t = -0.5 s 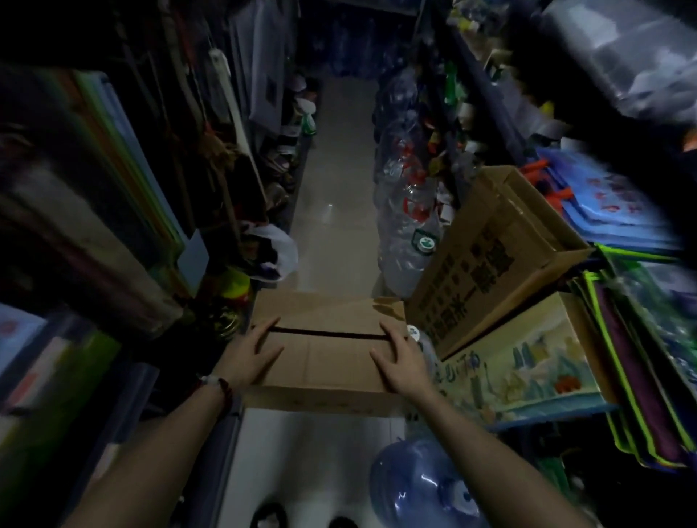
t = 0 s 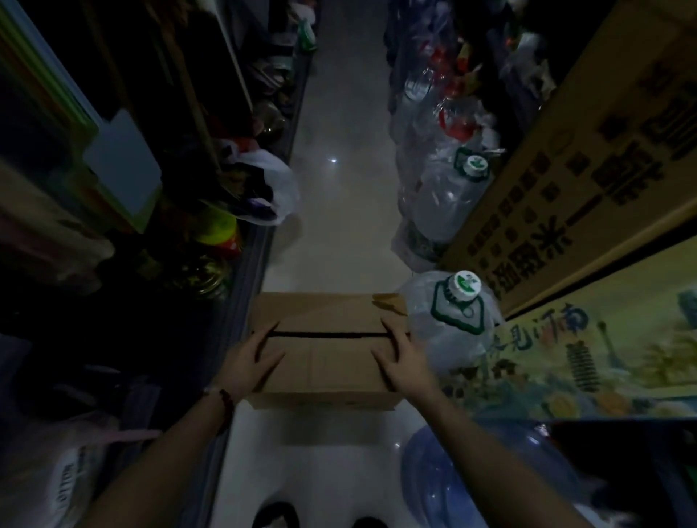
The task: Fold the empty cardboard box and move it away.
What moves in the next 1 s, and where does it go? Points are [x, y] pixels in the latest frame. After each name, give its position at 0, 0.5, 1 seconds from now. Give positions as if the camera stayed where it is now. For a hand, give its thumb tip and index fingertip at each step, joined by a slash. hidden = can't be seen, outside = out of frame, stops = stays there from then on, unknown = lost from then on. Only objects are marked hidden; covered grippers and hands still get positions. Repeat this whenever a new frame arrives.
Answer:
brown cardboard box: [328, 345] [326, 371] [325, 378]
left hand: [282, 353]/[276, 322] [293, 377]/[289, 354] [294, 385]/[289, 363]
right hand: [375, 347]/[385, 321] [360, 378]/[369, 354] [356, 387]/[365, 364]

